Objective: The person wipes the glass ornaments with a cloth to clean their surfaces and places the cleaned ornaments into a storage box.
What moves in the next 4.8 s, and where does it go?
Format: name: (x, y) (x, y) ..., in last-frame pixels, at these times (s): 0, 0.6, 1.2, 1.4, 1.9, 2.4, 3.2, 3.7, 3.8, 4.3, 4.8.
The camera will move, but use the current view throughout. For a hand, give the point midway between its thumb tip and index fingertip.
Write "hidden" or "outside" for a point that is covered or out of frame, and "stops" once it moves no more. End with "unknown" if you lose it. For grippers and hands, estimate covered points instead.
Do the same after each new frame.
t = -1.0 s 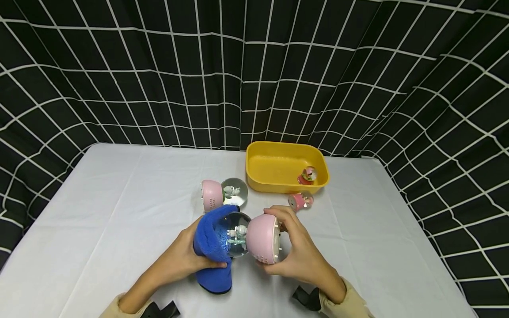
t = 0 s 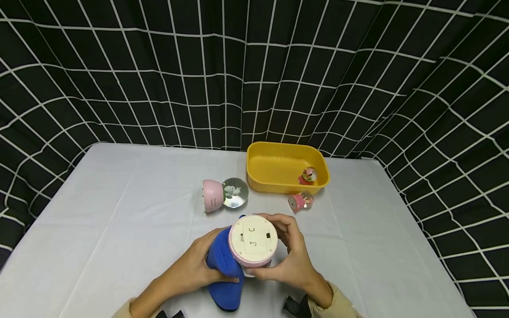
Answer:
large snow globe with pale pink base: (251, 245) (249, 237) (251, 234) (251, 233) (256, 228) (253, 230) (246, 247) (248, 240) (249, 240) (247, 248) (245, 250)
blue cleaning cloth: (224, 267) (226, 269) (225, 265) (226, 263) (216, 247) (207, 232) (207, 243) (205, 241) (209, 244) (205, 244) (207, 248)
left hand: (245, 254) (243, 245) (239, 242) (238, 241) (226, 231) (215, 221) (223, 226) (219, 231) (226, 231) (220, 226) (225, 225)
right hand: (261, 242) (256, 234) (256, 236) (256, 232) (262, 234) (261, 233) (252, 247) (254, 243) (254, 243) (253, 248) (251, 251)

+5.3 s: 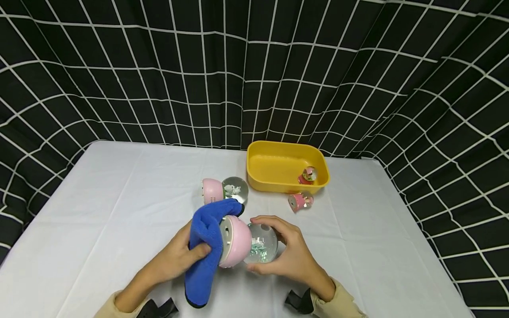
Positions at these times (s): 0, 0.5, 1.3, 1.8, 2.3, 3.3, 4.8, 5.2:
large snow globe with pale pink base: (248, 243) (246, 246) (250, 239) (247, 244) (245, 247) (240, 258) (232, 272) (235, 270)
blue cleaning cloth: (206, 246) (204, 243) (204, 235) (216, 248) (217, 249) (209, 257) (198, 253) (197, 257)
left hand: (221, 225) (217, 225) (217, 224) (235, 235) (230, 231) (229, 234) (222, 239) (222, 240)
right hand: (254, 245) (253, 245) (256, 237) (254, 242) (250, 245) (245, 256) (245, 273) (250, 271)

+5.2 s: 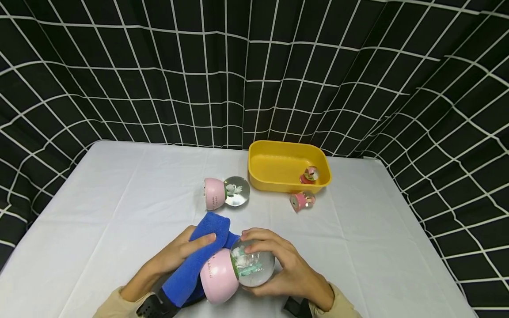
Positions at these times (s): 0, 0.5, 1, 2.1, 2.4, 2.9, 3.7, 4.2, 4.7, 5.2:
large snow globe with pale pink base: (237, 269) (249, 249) (250, 247) (250, 242) (250, 244) (248, 249) (242, 260) (243, 254) stops
blue cleaning cloth: (199, 256) (203, 253) (207, 249) (208, 247) (211, 249) (216, 256) (205, 256) (204, 258) (210, 261) (211, 262)
right hand: (252, 270) (259, 251) (259, 242) (260, 234) (258, 237) (254, 247) (250, 262) (250, 250) (253, 250) (251, 255)

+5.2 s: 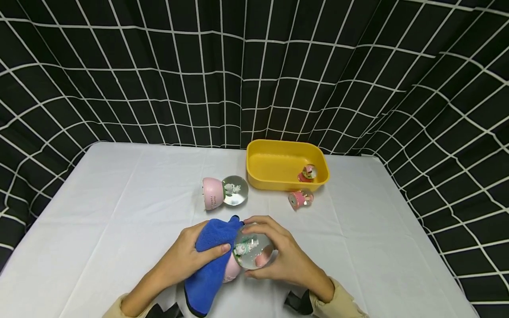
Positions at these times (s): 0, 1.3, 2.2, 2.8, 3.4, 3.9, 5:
large snow globe with pale pink base: (242, 254) (238, 264) (274, 208) (290, 166) (299, 154) stops
blue cleaning cloth: (210, 261) (195, 262) (199, 254) (207, 264) stops
left hand: (233, 238) (223, 239) (216, 232) (234, 245) stops
right hand: (249, 253) (254, 269) (285, 208) (302, 165) (307, 148) (301, 149) (301, 149)

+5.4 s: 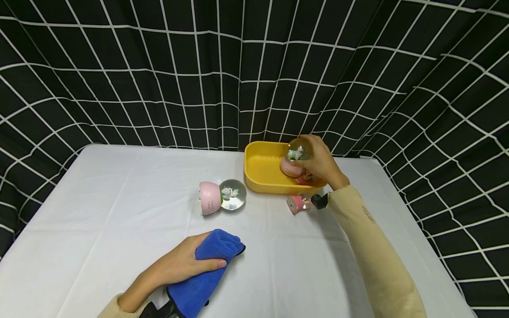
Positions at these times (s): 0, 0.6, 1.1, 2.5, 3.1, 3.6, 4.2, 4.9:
blue cleaning cloth: (204, 269) (203, 269) (202, 268) (201, 269) (202, 270) (206, 252) (206, 247) (216, 264)
small snow globe with bright pink base: (299, 203) (299, 203) (299, 203) (301, 208) (304, 212) (281, 212) (258, 225) (240, 243)
left hand: (231, 251) (230, 249) (228, 247) (228, 247) (229, 246) (220, 228) (216, 224) (234, 243)
right hand: (302, 150) (305, 170) (299, 196) (299, 208) (306, 212) (291, 212) (269, 226) (246, 244)

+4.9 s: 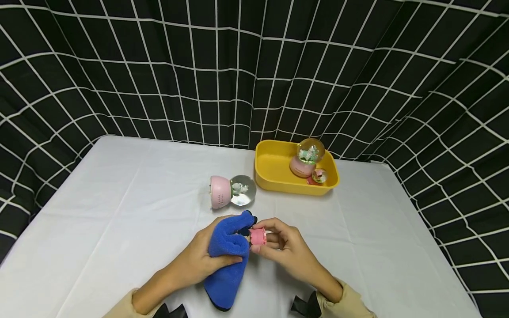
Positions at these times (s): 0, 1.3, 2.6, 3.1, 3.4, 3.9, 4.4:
blue cleaning cloth: (227, 256) (224, 252) (223, 261) (216, 263) (218, 263) (218, 264) (223, 265)
small snow globe with bright pink base: (251, 238) (255, 238) (249, 242) (247, 248) (249, 242) (248, 245) (251, 241)
right hand: (257, 238) (260, 236) (254, 245) (252, 250) (255, 245) (253, 250) (258, 244)

